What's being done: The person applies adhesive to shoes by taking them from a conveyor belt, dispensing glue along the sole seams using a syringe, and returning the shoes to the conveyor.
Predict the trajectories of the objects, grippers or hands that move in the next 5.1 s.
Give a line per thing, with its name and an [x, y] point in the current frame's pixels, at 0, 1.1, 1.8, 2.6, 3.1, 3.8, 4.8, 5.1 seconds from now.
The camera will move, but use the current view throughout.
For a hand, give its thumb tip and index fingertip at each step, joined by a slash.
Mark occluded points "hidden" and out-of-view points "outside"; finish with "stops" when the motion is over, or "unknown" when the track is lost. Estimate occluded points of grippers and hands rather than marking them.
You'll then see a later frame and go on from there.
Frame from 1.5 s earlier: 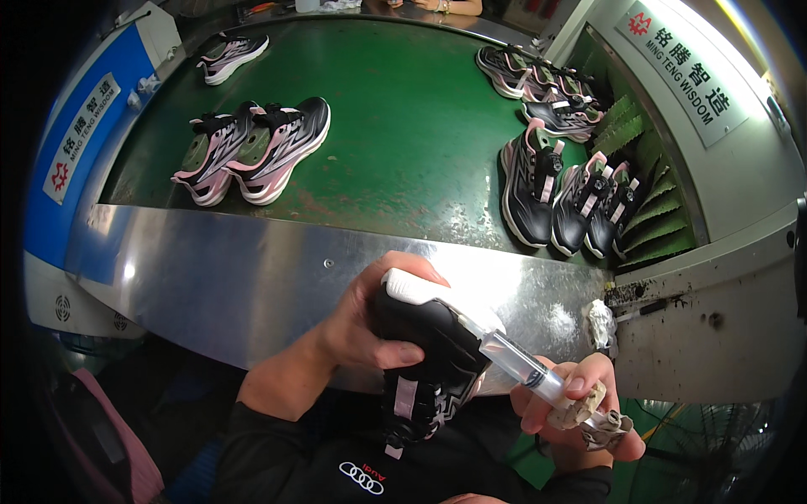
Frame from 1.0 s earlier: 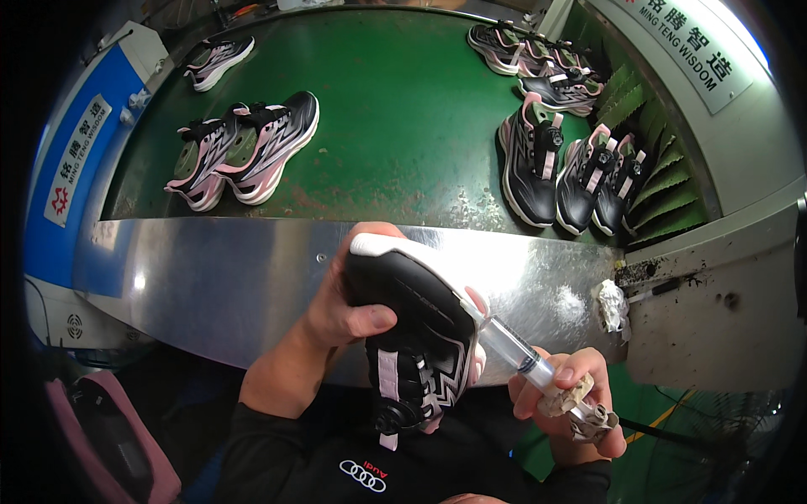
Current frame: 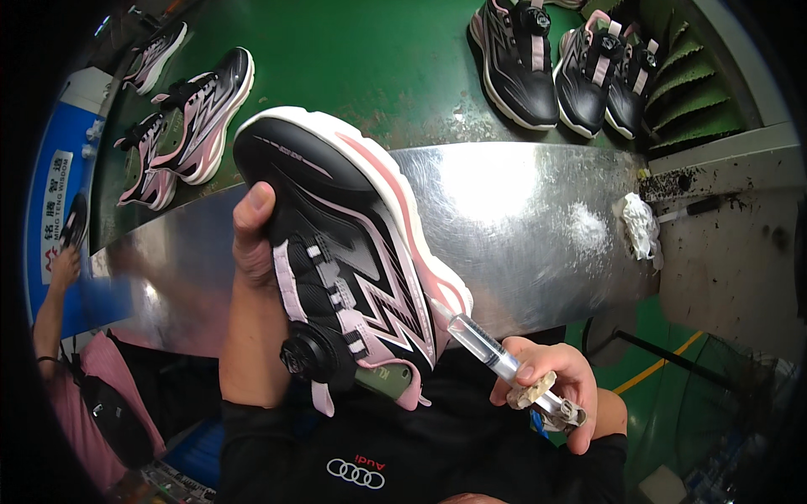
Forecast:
clear glue syringe: [502, 362] [495, 368] [463, 350] [469, 398] [536, 458] [563, 436] [536, 416] [572, 423]
black and pink sneaker: [347, 252] [339, 251] [299, 275] [349, 304] [388, 306] [440, 300] [443, 272] [421, 284]
left hand: [239, 182]/[303, 141] [246, 150]/[290, 129] [201, 294]/[212, 267] [341, 424]/[353, 352] [417, 407]/[448, 376] [490, 352]/[512, 337] [503, 344]/[534, 316] [470, 373]/[501, 342]
right hand: [579, 461]/[513, 378] [553, 456]/[504, 384] [488, 441]/[470, 365] [498, 486]/[472, 411] outside/[538, 481] outside/[553, 471] [486, 466]/[515, 442] [496, 483]/[535, 459]

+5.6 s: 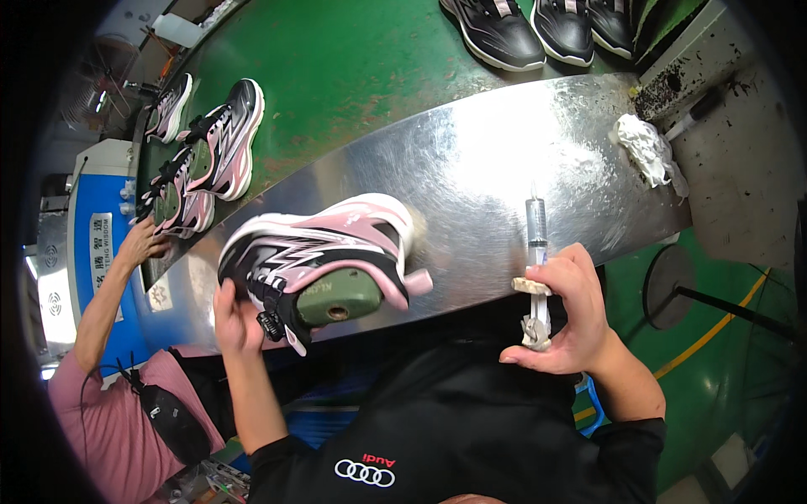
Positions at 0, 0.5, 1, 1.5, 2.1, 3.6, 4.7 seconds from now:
clear glue syringe: [538, 252] [479, 171] [388, 150] [379, 159] [375, 162] [442, 129] [549, 183]
black and pink sneaker: [322, 265] [334, 237] [331, 241] [330, 242] [327, 241] [325, 240] [439, 19]
left hand: [230, 282]/[242, 258] [245, 194]/[275, 174] [240, 199]/[272, 178] [239, 199]/[270, 178] [237, 197]/[270, 180] [242, 200]/[269, 182] [379, 108]/[395, 110]
right hand: [502, 350]/[531, 272] [467, 277]/[480, 168] [385, 211]/[388, 127] [383, 220]/[373, 133] [374, 224]/[369, 138] [455, 200]/[438, 98] [515, 270]/[542, 196]

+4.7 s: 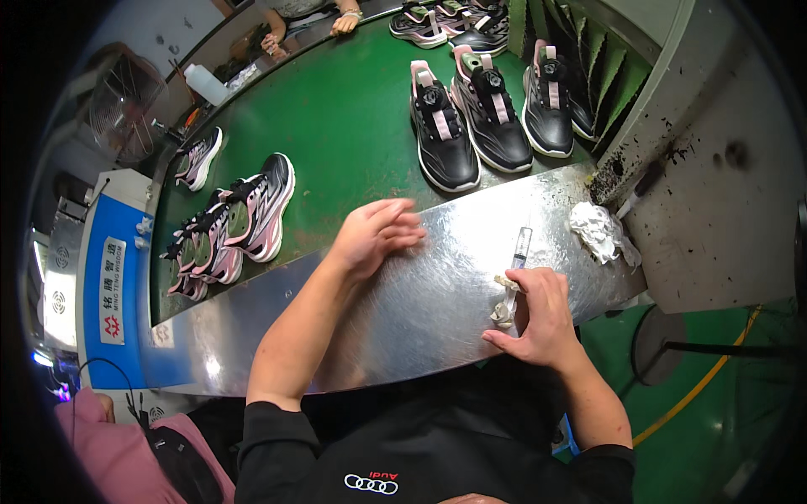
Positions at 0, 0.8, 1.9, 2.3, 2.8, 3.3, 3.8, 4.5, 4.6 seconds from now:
clear glue syringe: [517, 265] [518, 270] [530, 314] [421, 340] [341, 363] [339, 364] [369, 355] [394, 349] [400, 354]
black and pink sneaker: [261, 208] [269, 214] [367, 293] [321, 332] [322, 353] [313, 350] [312, 339] [310, 318] [309, 313]
left hand: [392, 204]/[404, 205] [262, 236]/[241, 213] [319, 246]/[318, 215] [296, 323]/[298, 257] [315, 360]/[299, 290] [308, 358]/[295, 287] [290, 334]/[291, 264] [266, 298]/[291, 250] [266, 292]/[292, 246]
right hand: [492, 332]/[511, 275] [493, 325]/[510, 277] [532, 395]/[544, 300] [507, 486]/[433, 333] outside/[328, 381] outside/[325, 381] [470, 492]/[364, 368] [481, 457]/[399, 357] [481, 457]/[405, 363]

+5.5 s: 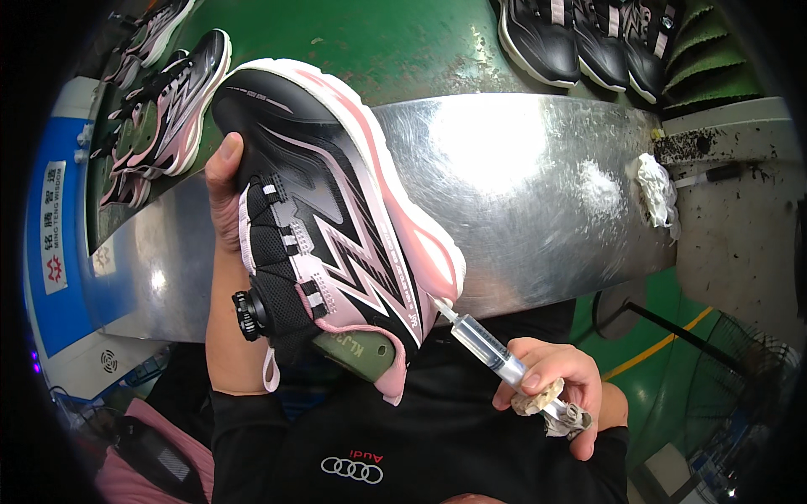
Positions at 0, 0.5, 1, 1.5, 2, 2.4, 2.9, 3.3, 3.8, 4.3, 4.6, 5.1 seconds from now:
clear glue syringe: [502, 362] [501, 362] [491, 343] [462, 330] [456, 346] [462, 385] [535, 450] [572, 439] [560, 427] [545, 404] [536, 399] [609, 303]
black and pink sneaker: [334, 220] [336, 225] [325, 241] [288, 265] [331, 292] [347, 291] [393, 312] [445, 322] [467, 308] [469, 283] [414, 279] [428, 312]
left hand: [215, 144]/[273, 108] [220, 131]/[279, 104] [211, 162]/[253, 144] [191, 283]/[206, 256] [270, 383]/[278, 321] [342, 404]/[347, 331] [414, 392]/[441, 338] [467, 359]/[497, 335] [490, 338]/[516, 310] [503, 329]/[538, 292] [506, 328]/[536, 299] [402, 390]/[419, 303]
right hand: [581, 467]/[517, 385] [567, 463]/[516, 383] [546, 442]/[502, 363] [492, 431]/[471, 349] [484, 450]/[463, 365] [500, 484]/[470, 402] outside/[538, 484] outside/[567, 475] outside/[546, 461] [504, 456]/[522, 433] [505, 460]/[528, 439] [579, 392]/[600, 312]

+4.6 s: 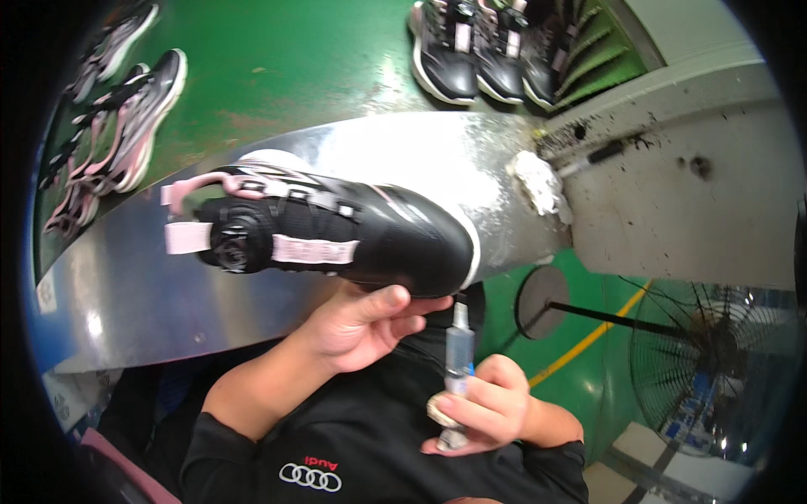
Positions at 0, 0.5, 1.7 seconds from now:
clear glue syringe: [458, 372] [518, 285] [531, 256]
black and pink sneaker: [328, 227] [343, 271] [440, 41]
black and pink sneaker: [143, 123] [143, 123] [175, 106]
left hand: [415, 297]/[440, 273] [331, 365]/[345, 295] [163, 130]/[149, 107]
right hand: [441, 439]/[455, 407] [504, 369]/[512, 295] [533, 288]/[535, 283]

